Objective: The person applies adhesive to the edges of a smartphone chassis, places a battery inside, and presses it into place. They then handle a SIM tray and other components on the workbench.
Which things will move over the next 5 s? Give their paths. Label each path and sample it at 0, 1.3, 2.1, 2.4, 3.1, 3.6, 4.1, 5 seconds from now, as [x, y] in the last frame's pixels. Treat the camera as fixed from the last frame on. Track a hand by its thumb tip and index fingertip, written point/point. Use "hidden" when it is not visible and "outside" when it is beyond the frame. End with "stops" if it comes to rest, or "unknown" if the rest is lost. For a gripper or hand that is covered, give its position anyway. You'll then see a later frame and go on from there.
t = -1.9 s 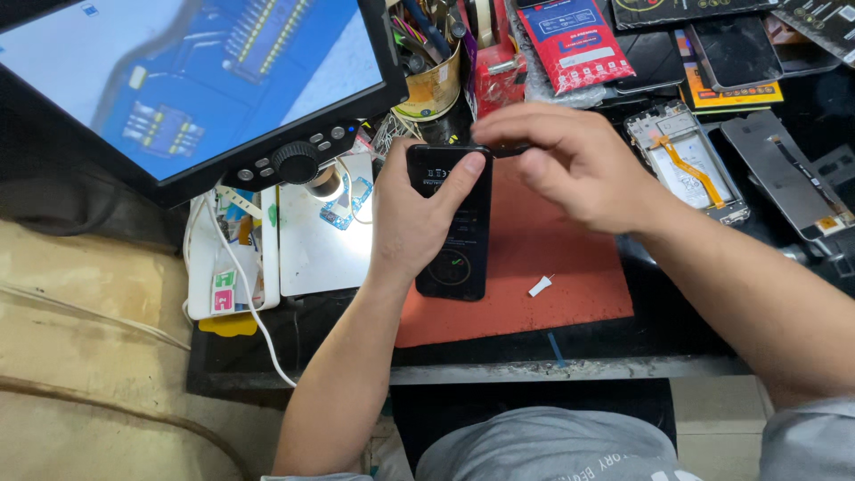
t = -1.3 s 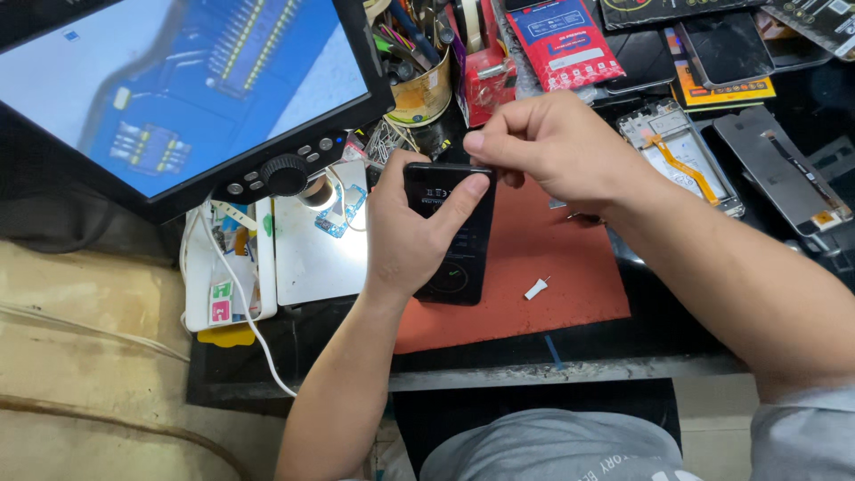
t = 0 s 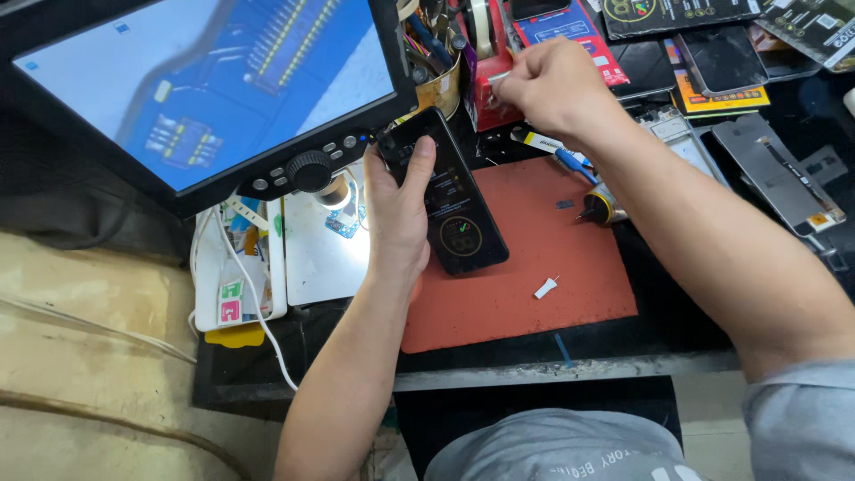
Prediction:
black smartphone with printed screen film: [448, 195] [452, 202] [473, 217] [472, 207] [468, 207] [472, 204] [470, 199] [472, 210]
left hand: [425, 141]/[406, 124] [453, 151]/[421, 125] [477, 166]/[446, 140] [478, 164]/[438, 133] [468, 161]/[427, 137] [464, 159]/[426, 129] [466, 159]/[424, 136] [483, 172]/[448, 141]
right hand: [507, 89]/[519, 107] [509, 199]/[491, 121] [502, 160]/[500, 166] [506, 157]/[512, 163] [512, 199]/[510, 194] [488, 183]/[506, 148] [490, 174]/[507, 137] [502, 166]/[500, 170]

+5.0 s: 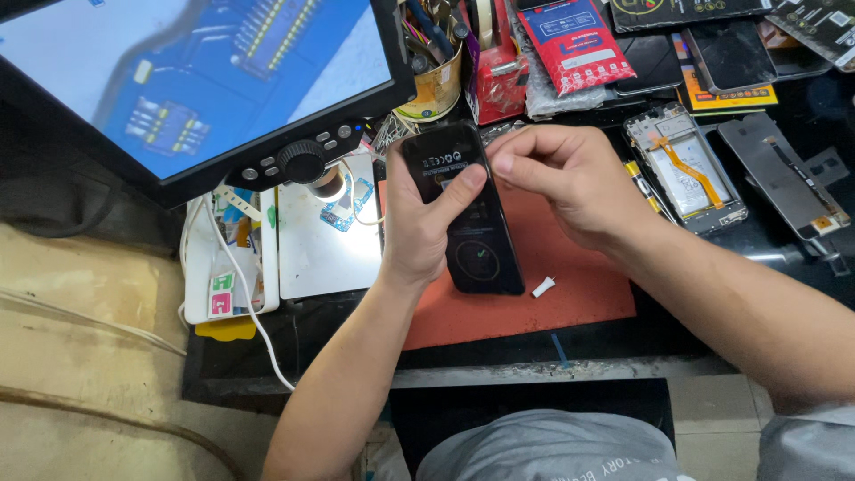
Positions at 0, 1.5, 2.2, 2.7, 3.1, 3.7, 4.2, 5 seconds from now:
black smartphone with printed screen film: [466, 211] [454, 145] [454, 141] [454, 142] [455, 142] [464, 148] [496, 156] [480, 179]
left hand: [478, 172]/[443, 139] [465, 174]/[437, 120] [490, 187]/[436, 130] [493, 183]/[435, 128] [496, 186]/[437, 126] [481, 188]/[444, 133] [472, 196]/[452, 143] [461, 175]/[433, 158]
right hand: [498, 166]/[496, 170] [513, 80]/[528, 99] [622, 237]/[523, 171] [610, 241]/[520, 172] [548, 195]/[539, 152] [502, 194]/[510, 197] [486, 58]/[521, 73] [524, 74]/[541, 98]

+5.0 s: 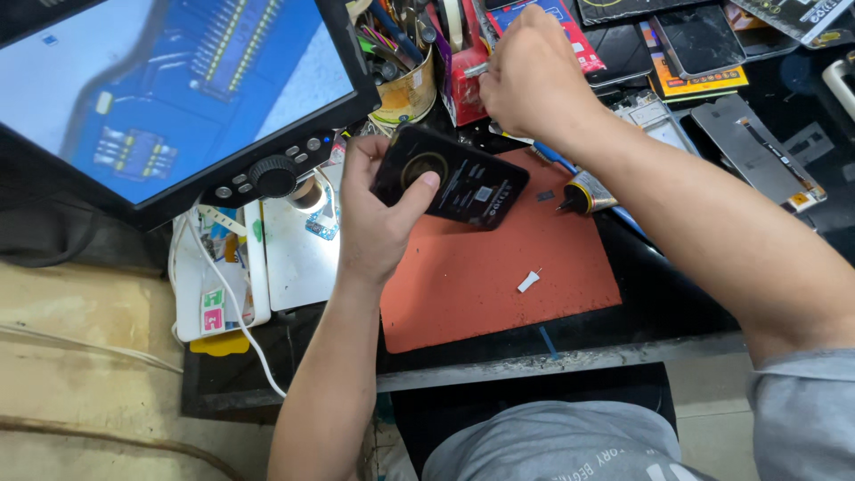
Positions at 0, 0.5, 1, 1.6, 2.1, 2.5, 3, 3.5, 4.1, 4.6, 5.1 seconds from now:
black smartphone with printed screen film: [452, 178] [440, 187] [427, 199] [462, 212] [463, 221] [461, 232] [439, 182] [455, 175] [423, 147] stops
left hand: [433, 175]/[405, 160] [405, 154]/[409, 146] [400, 160]/[412, 147] [433, 158]/[423, 150] [458, 167]/[431, 159] [445, 176]/[429, 167] [431, 164]/[383, 124] [468, 199]/[441, 138] [421, 160]/[402, 119] [455, 183]/[405, 119] [467, 184]/[408, 130]
right hand: [493, 71]/[512, 94] [510, 82]/[500, 84] [572, 151]/[538, 132] [520, 229]/[465, 161] [498, 191]/[493, 138] [463, 170]/[463, 181] [485, 70]/[490, 51] [476, 52]/[484, 70] [474, 82]/[489, 92] [507, 84]/[517, 86] [570, 215]/[486, 174]

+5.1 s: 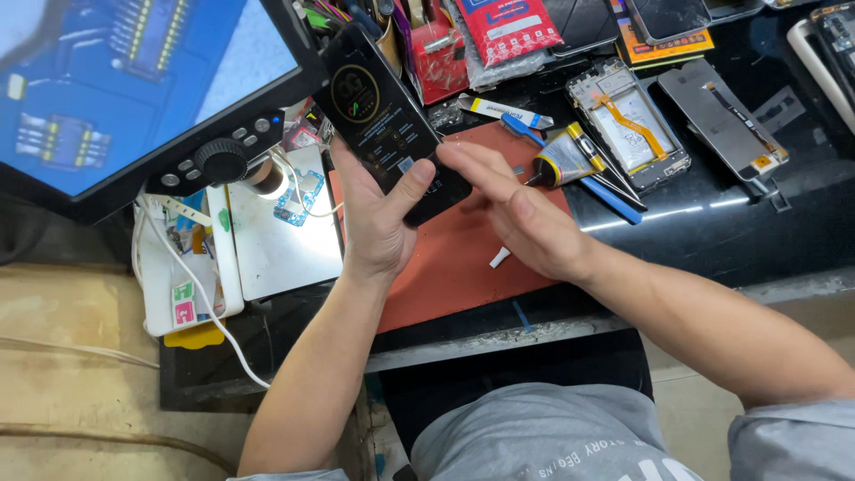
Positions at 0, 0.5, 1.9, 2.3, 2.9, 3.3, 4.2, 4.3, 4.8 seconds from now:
black smartphone with printed screen film: [385, 128] [384, 129] [414, 137] [405, 138] [415, 137] [415, 130] [413, 134] stops
black SIM tray: [779, 200] [779, 200] [786, 215] [772, 200] [713, 146] [568, 207] [552, 224] stops
phone chassis with battery and orange flex cable: [627, 126] [627, 126] [627, 126] [627, 126] [627, 126] [627, 126] [629, 109] [644, 100] [682, 97]
left hand: [426, 165]/[365, 112] [431, 159]/[354, 111] [412, 153]/[384, 106] [405, 151]/[380, 113] [411, 150]/[397, 120] [407, 139]/[393, 109] [404, 139]/[392, 109] [402, 144]/[388, 109] [402, 147]/[388, 109]
right hand: [522, 192]/[444, 155] [475, 190]/[484, 110] [797, 220]/[800, 214] [792, 213]/[800, 209] [774, 128]/[769, 134] [633, 207]/[598, 195] [623, 138]/[662, 76] [645, 128]/[679, 65] [690, 126]/[721, 51]

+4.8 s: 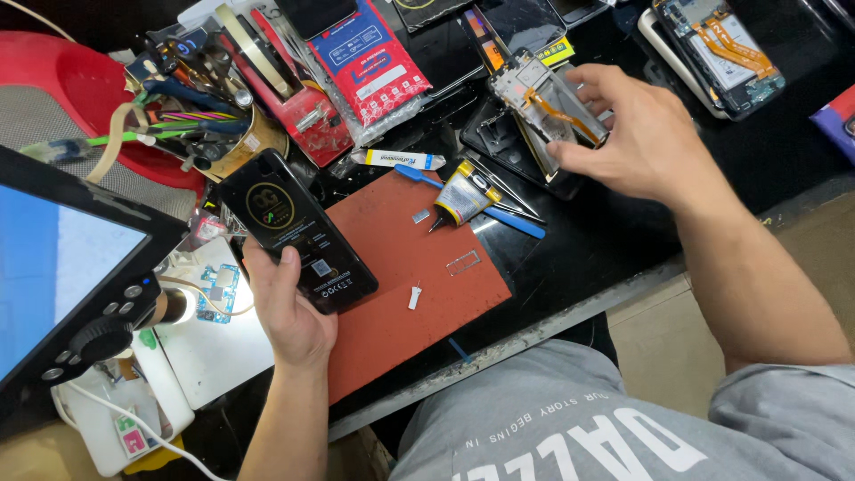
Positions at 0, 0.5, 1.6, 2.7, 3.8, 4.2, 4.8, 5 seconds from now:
black smartphone with printed screen film: [298, 232] [295, 233] [302, 230] [292, 233] [290, 235] [291, 239] [292, 250] [294, 260]
phone chassis with battery and orange flex cable: [549, 115] [520, 136] [612, 111] [597, 106] [612, 100] [519, 147] [510, 158] [510, 158]
dark plastic inner cover plate: [497, 131] [497, 131] [497, 131] [540, 126] [536, 140] hidden hidden hidden
left hand: [288, 250]/[267, 208] [287, 252]/[266, 209] [293, 248]/[277, 212] [286, 252]/[265, 207] [284, 255]/[262, 208] [282, 255]/[272, 217] [286, 263]/[277, 224] [292, 269]/[289, 227]
right hand: [555, 154]/[566, 77] [522, 179]/[530, 98] [611, 150]/[628, 74] [560, 136]/[571, 85] [590, 141]/[621, 50] [511, 174]/[525, 100] [461, 277]/[466, 254] [458, 276]/[463, 260]

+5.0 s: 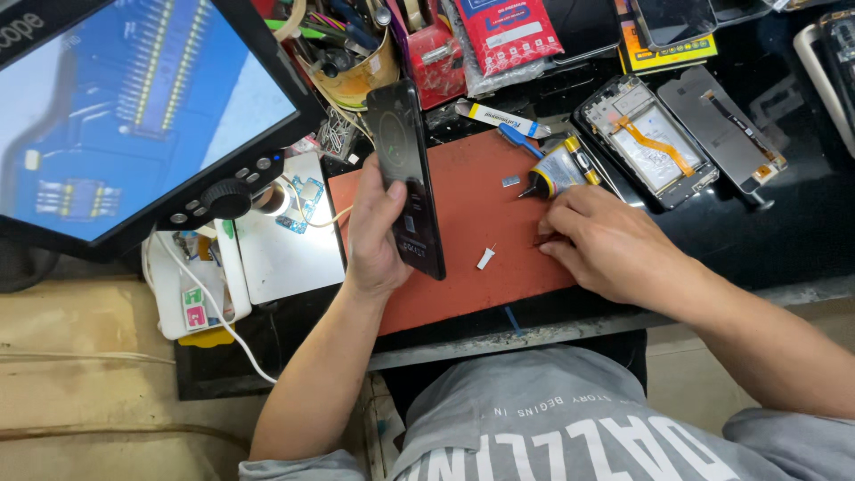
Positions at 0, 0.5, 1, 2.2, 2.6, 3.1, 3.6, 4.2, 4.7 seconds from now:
black smartphone with printed screen film: [406, 180] [404, 161] [415, 171] [435, 177] [442, 180] [440, 175] [445, 177] [452, 188] [440, 206]
black SIM tray: [546, 239] [576, 185] [549, 191] [528, 164] [491, 152] [494, 154] [482, 149] hidden hidden
left hand: [406, 186]/[408, 147] [397, 180]/[386, 134] [392, 181]/[396, 132] [451, 197]/[415, 143] [470, 206]/[416, 143] [477, 207]/[405, 141] [479, 211]/[415, 139] [430, 214]/[434, 159] [415, 202]/[408, 149]
right hand: [541, 247]/[551, 233] [565, 204]/[571, 169] [552, 202]/[569, 136] [541, 175]/[550, 165] [515, 164]/[528, 147] [514, 158]/[521, 158] [490, 157]/[489, 144] [447, 281]/[462, 136] [448, 299]/[448, 159]

